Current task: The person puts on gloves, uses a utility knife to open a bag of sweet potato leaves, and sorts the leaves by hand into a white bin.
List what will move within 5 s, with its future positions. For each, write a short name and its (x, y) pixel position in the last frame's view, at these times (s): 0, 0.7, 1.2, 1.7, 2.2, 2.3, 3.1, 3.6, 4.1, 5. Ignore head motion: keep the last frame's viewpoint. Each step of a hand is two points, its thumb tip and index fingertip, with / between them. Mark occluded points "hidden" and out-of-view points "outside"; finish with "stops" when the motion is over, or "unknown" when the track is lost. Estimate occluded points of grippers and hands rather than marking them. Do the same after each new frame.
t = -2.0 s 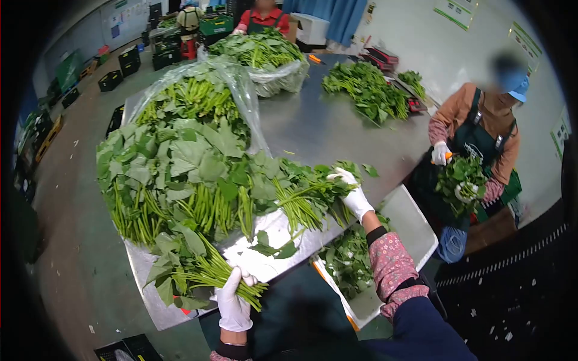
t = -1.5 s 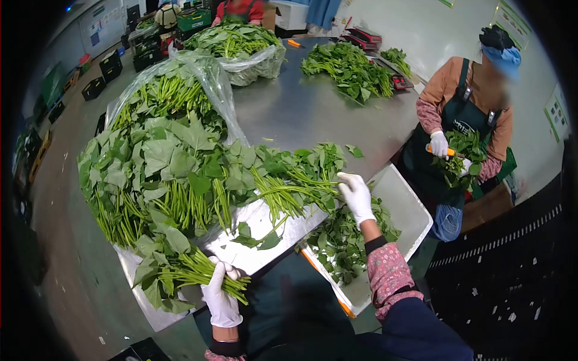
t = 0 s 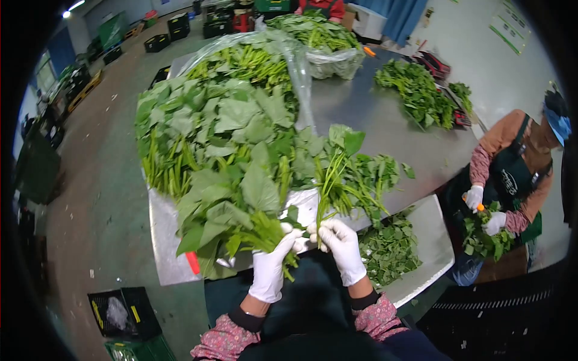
bunch of sweet potato leaves: (233, 221) (221, 225) (186, 233) (234, 218) (276, 209) (294, 208) (242, 223) (232, 205) (214, 210) (229, 224)
sweet potato leaf sprig: (336, 167) (279, 185) hidden hidden hidden hidden hidden hidden hidden hidden
sweet potato leaf sprig: hidden hidden hidden hidden hidden hidden (400, 137) (282, 186) hidden hidden
left hand: (292, 236)/(289, 230) (282, 247)/(275, 235) (239, 227)/(232, 220) (288, 256)/(283, 244) (309, 263)/(306, 252) (320, 267)/(318, 257) (292, 245)/(288, 234) (291, 238)/(296, 233) (280, 241)/(278, 232) (279, 225)/(275, 223)
right hand: (321, 229)/(315, 228) (291, 242)/(291, 237) (359, 223)/(353, 224) (289, 240)/(292, 232) (317, 248)/(325, 247) (336, 238)/(342, 236) (396, 194)/(393, 191) (306, 242)/(301, 245) (316, 234)/(312, 235) (318, 235)/(313, 232)

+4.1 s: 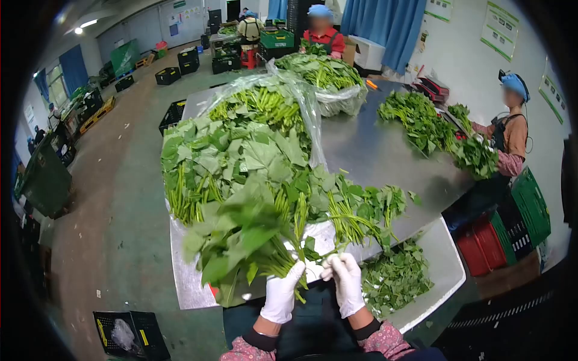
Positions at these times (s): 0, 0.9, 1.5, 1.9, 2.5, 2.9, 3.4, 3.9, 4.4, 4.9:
bunch of sweet potato leaves: (242, 239) (257, 252) (231, 242) (196, 240) (256, 235) (259, 244) (242, 248) (267, 240) (261, 240) (254, 236)
sweet potato leaf sprig: hidden hidden hidden hidden hidden hidden hidden hidden (405, 209) (393, 208)
left hand: (302, 266)/(300, 258) (301, 252)/(298, 250) (285, 253)/(278, 243) (229, 238)/(225, 226) (302, 259)/(302, 254) (309, 263)/(305, 256) (289, 255)/(288, 250) (316, 269)/(315, 261) (302, 257)/(297, 249) (285, 252)/(285, 240)
right hand: (333, 259)/(329, 261) (335, 259)/(331, 257) (304, 260)/(302, 244) (325, 256)/(326, 247) (357, 245)/(350, 236) (322, 255)/(320, 236) (335, 256)/(330, 259) (324, 260)/(322, 250) (321, 271)/(327, 272) (391, 233)/(396, 230)

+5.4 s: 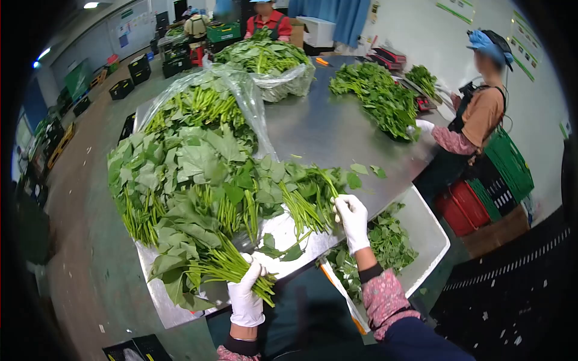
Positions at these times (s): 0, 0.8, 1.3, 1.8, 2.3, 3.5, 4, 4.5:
bunch of sweet potato leaves: (199, 255) (180, 265) (197, 259) (168, 271) (205, 263) (211, 262) (201, 265) (205, 257)
sweet potato leaf sprig: (321, 179) (194, 247) hidden hidden hidden hidden hidden hidden
sweet potato leaf sprig: hidden hidden hidden hidden hidden (307, 197) (244, 233) (248, 227)
left hand: (256, 264)/(250, 260) (227, 265)/(221, 258) (254, 275)/(249, 265) (217, 267)/(216, 262) (251, 268)/(247, 261) (262, 267)/(257, 262) (255, 267)/(250, 261) (261, 272)/(257, 262)
right hand: (335, 204)/(333, 202) (260, 271)/(261, 269) (254, 272)/(255, 263) (405, 217)/(391, 212) (343, 238)/(340, 241) (306, 237)/(315, 238) (270, 271)/(273, 270) (270, 269)/(267, 264)

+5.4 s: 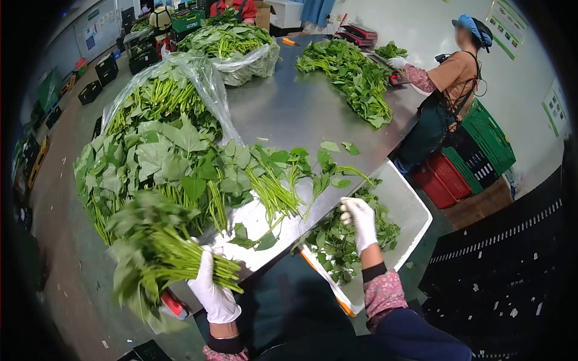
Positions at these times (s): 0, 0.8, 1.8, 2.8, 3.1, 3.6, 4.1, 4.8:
bunch of sweet potato leaves: (163, 253) (197, 243) (128, 287) (175, 252) (171, 259) (177, 256) (136, 284) (171, 263)
sweet potato leaf sprig: (341, 171) (324, 187) hidden hidden hidden hidden hidden hidden
sweet potato leaf sprig: hidden hidden hidden (266, 173) (212, 213) (224, 213) hidden hidden
left hand: (206, 254)/(198, 243) (254, 255)/(247, 247) (177, 270)/(171, 260) (243, 263)/(232, 255) (236, 266)/(226, 257) (241, 271)/(229, 261) (168, 269)/(160, 263) (214, 263)/(206, 248)
right hand: (350, 201)/(346, 199) (323, 217)/(314, 221) (348, 198)/(336, 195) (283, 232)/(285, 226) (249, 272)/(248, 267) (238, 258)/(235, 257) (350, 212)/(337, 206) (323, 202)/(326, 194)

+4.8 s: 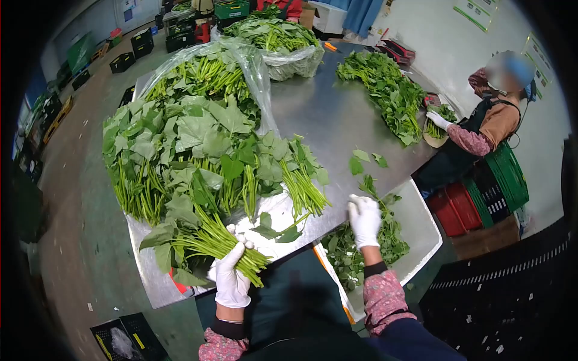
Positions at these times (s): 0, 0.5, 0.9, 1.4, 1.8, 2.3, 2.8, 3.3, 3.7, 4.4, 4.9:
bunch of sweet potato leaves: (194, 239) (181, 248) (194, 247) (188, 249) (176, 254) (195, 244) (195, 241) (183, 244) (184, 245) (179, 244) (190, 237)
sweet potato leaf sprig: hidden (350, 164) (314, 148) (201, 228) hidden hidden hidden hidden hidden hidden hidden
sweet potato leaf sprig: hidden hidden hidden hidden hidden hidden hidden hidden hidden (329, 133) (313, 161)
left hand: (240, 246)/(233, 230) (242, 250)/(231, 240) (259, 252)/(250, 246) (247, 254)/(236, 242) (223, 248)/(217, 242) (245, 248)/(245, 241) (254, 248)/(247, 239) (246, 256)/(237, 243) (234, 251)/(230, 246) (231, 248)/(227, 243) (248, 245)/(242, 239)
right hand: (350, 206)/(354, 199) (363, 195)/(358, 194) (323, 213)/(318, 206) (261, 263)/(260, 257) (294, 243)/(293, 241) (310, 210)/(318, 214) (278, 256)/(281, 252) (260, 272)/(262, 265) (290, 240)/(291, 245) (354, 180)/(346, 184) (304, 223)/(295, 228)

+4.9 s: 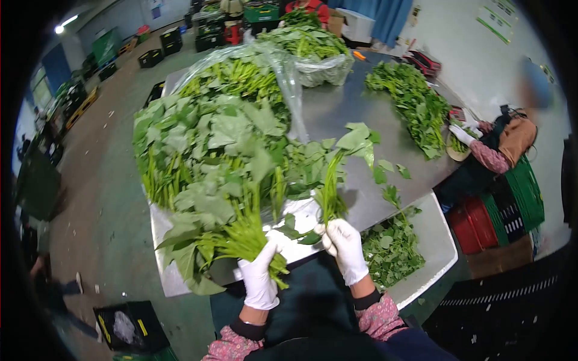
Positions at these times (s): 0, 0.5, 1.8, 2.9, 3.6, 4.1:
sweet potato leaf sprig: (341, 167) (269, 192) hidden hidden hidden hidden
sweet potato leaf sprig: hidden hidden (331, 179) (272, 187) (246, 189) hidden
left hand: (273, 242)/(267, 236) (275, 255)/(270, 241) (266, 246)/(262, 244) (264, 250)/(260, 242) (258, 252)/(252, 241) (275, 256)/(270, 247)
right hand: (329, 226)/(320, 230) (284, 254)/(283, 240) (331, 210)/(331, 209) (289, 262)/(284, 260) (280, 272)/(278, 265) (308, 245)/(305, 244)

